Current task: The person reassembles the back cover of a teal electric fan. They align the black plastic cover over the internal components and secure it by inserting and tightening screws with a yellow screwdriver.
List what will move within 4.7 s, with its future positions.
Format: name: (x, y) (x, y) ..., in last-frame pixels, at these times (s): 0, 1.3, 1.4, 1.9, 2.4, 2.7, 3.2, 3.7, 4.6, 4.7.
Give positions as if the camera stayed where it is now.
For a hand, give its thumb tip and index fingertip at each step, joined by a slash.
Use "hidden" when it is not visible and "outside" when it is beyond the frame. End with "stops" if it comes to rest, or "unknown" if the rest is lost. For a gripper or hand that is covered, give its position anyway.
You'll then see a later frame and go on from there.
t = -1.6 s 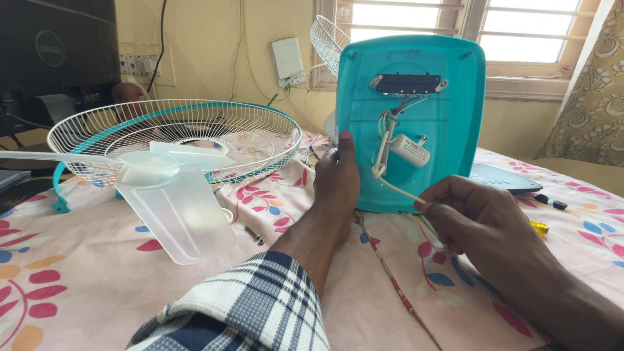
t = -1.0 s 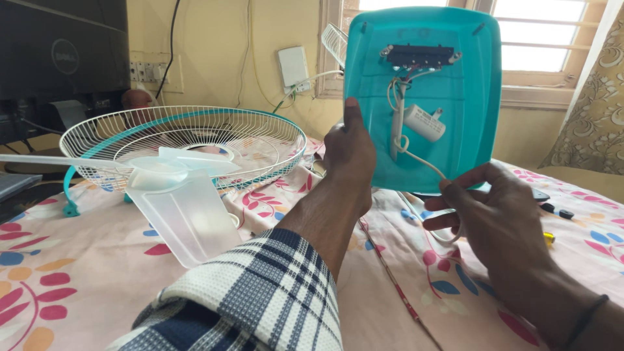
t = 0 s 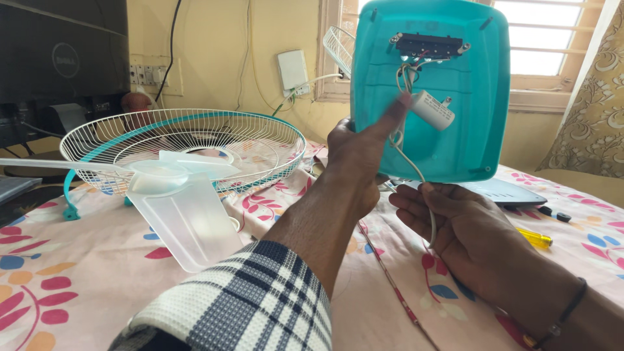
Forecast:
teal fan body: (430, 91) (424, 101) (427, 100) (429, 102) (430, 103) (424, 105) (427, 102) (427, 106) (415, 124) (413, 133)
white power cord: (418, 173) (404, 179) (406, 179) (403, 178) (399, 183) (403, 183) (412, 180) (413, 184) (402, 203) (397, 211)
left hand: (402, 103)/(387, 116) (397, 137)/(372, 130) (396, 137)/(372, 132) (396, 137)/(373, 133) (397, 116)/(377, 131) (386, 120)/(365, 141) (387, 117)/(365, 145) (389, 116)/(367, 147) (379, 142)/(349, 167) (379, 148)/(356, 167)
right hand: (433, 186)/(416, 190) (409, 111)/(403, 63) (406, 124)/(397, 76) (409, 117)/(398, 94) (398, 122)/(394, 94) (405, 124)/(393, 91) (414, 130)/(448, 98) (418, 131)/(458, 102) (459, 168)/(452, 176) (454, 178)/(450, 184)

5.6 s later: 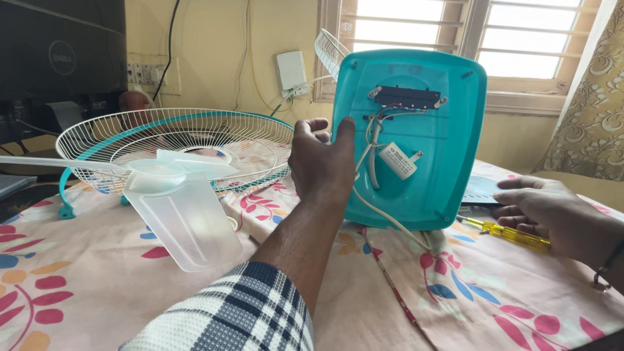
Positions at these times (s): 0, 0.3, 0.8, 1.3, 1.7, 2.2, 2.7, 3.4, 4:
black plastic cover: (485, 191) (484, 187) (488, 184) (485, 188) (536, 174) (567, 150) (562, 155) (433, 141) (406, 137)
left hand: (352, 121)/(322, 126) (341, 123)/(319, 127) (351, 124)/(322, 124) (402, 132)/(376, 95) (504, 163)/(499, 158) (503, 147)/(464, 165) (488, 163)/(466, 151) (357, 84)/(357, 71) (292, 116)/(297, 108)
right hand: (500, 193)/(499, 191) (506, 188)/(503, 191) (528, 176)/(536, 183) (488, 195)/(516, 179) (529, 192)/(597, 176) (600, 180)/(599, 184) (594, 205)/(584, 209) (533, 171)/(545, 157) (500, 174)/(487, 181)

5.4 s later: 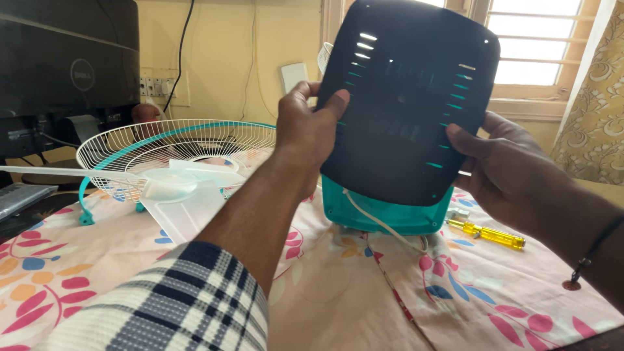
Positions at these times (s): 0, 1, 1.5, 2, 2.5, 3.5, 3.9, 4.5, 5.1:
teal fan body: (387, 207) (395, 168) (388, 140) (395, 117) (400, 115) (408, 136) (407, 145) (404, 150) (397, 150)
black plastic cover: (404, 99) (431, 111) (420, 90) (412, 92) (416, 95) (413, 130) (410, 141) (407, 146) (402, 146)
left hand: (342, 91)/(334, 92) (384, 216)/(343, 157) (387, 201)/(302, 125) (378, 180)/(304, 110) (379, 141)/(321, 91) (374, 186)/(326, 134) (378, 192)/(325, 144) (391, 62)/(343, 61) (381, 70)/(351, 83)
right hand: (451, 126)/(439, 112) (485, 133)/(480, 130) (478, 99)/(472, 97) (468, 108)/(479, 96) (469, 111)/(490, 100) (457, 138)/(471, 117) (454, 144)/(460, 138) (451, 149)/(458, 138) (488, 58)/(452, 75)

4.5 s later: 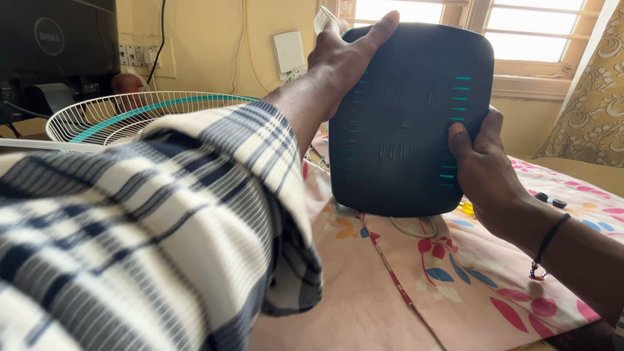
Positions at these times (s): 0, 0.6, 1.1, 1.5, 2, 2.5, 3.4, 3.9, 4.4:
left hand: (393, 28)/(340, 28) (382, 35)/(349, 52) (381, 37)/(348, 54) (388, 38)/(362, 55) (382, 31)/(349, 47) (382, 110)/(374, 105) (395, 155)/(374, 136) (394, 86)/(339, 72) (396, 98)/(381, 99)
right hand: (454, 125)/(461, 114) (500, 23)/(458, 45) (475, 29)/(437, 54) (476, 36)/(433, 52) (421, 174)/(406, 159) (425, 168)/(414, 159) (427, 162)/(422, 148) (427, 164)/(423, 149) (425, 166)/(422, 151)

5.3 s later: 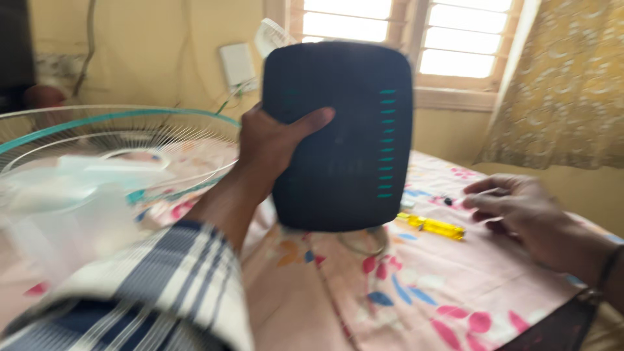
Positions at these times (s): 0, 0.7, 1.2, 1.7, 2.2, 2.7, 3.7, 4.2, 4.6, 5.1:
teal fan body: (337, 137) (350, 131) (344, 134) stops
black plastic cover: (338, 138) (350, 132) (344, 135) stops
small black rubber foot: (448, 201) (448, 201) (448, 201) (448, 201) hidden hidden (441, 215) (446, 139) (358, 118) (355, 125)
left hand: (329, 114)/(318, 110) (336, 116)/(285, 48) (347, 127)/(354, 123) (363, 145)/(354, 127) (363, 144)/(361, 139) (364, 150)/(357, 143) (361, 152)/(357, 144) (346, 124)/(338, 118) (351, 115)/(361, 126) (347, 124)/(356, 130)
right hand: (470, 202)/(467, 198) (463, 200)/(461, 210) (449, 204)/(449, 208) (439, 194)/(436, 185) (436, 211)/(430, 196) (421, 212)/(416, 205) (442, 218)/(435, 208) (451, 141)/(444, 143) (365, 125)/(358, 117) (380, 131)/(384, 118)

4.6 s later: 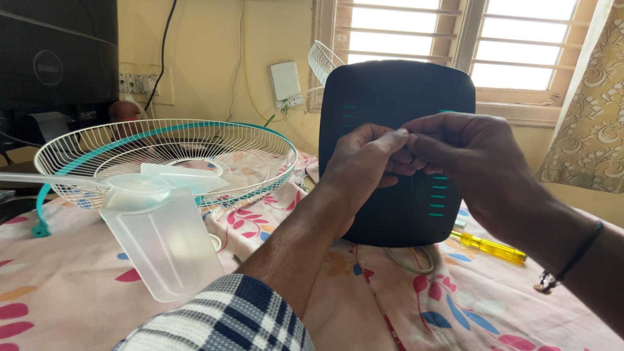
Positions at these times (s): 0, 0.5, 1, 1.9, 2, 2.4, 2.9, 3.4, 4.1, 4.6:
small black rubber foot: (405, 135) (401, 141) (396, 132) (395, 128) (396, 127) (395, 131) (397, 133) (405, 135) (399, 106) (406, 101)
small metal screw: hidden hidden (426, 128) (400, 125) (400, 124) (397, 128) hidden hidden (397, 97) (409, 95)
left hand: (397, 131)/(405, 142) (392, 140)/(399, 146) (388, 130)/(392, 131) (388, 129)/(401, 129) (387, 130)/(400, 130) (388, 134)/(398, 133) (394, 136)/(400, 130) (400, 138)/(398, 134) (372, 127)/(390, 137) (376, 101)/(340, 47)
right hand: (412, 141)/(403, 133) (426, 148)/(430, 135) (438, 134)/(436, 125) (406, 127)/(408, 120) (406, 130)/(407, 123) (406, 135)/(401, 127) (403, 138)/(401, 135) (412, 137)/(406, 142) (400, 102)/(394, 105) (414, 102)/(407, 101)

